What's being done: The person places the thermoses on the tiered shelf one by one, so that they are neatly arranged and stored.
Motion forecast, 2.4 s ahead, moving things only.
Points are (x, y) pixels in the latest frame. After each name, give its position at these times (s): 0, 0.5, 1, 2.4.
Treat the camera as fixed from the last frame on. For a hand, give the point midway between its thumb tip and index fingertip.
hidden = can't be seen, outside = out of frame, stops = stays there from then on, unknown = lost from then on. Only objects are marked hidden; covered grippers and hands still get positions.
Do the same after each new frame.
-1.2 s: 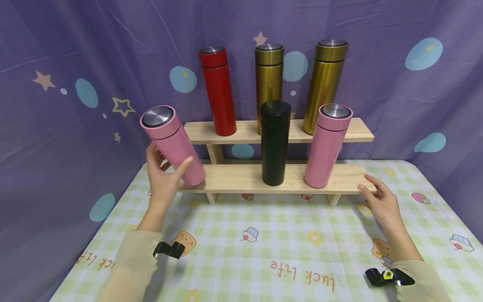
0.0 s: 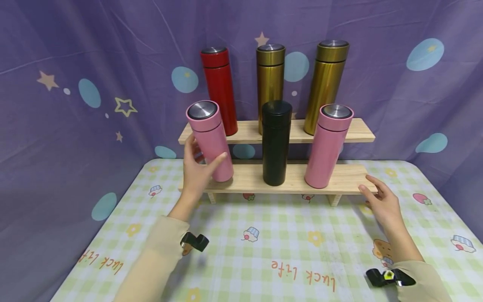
pink thermos with silver top: (211, 141) (219, 141) (225, 144) hidden
left hand: (206, 142) (214, 142) (219, 142) unknown

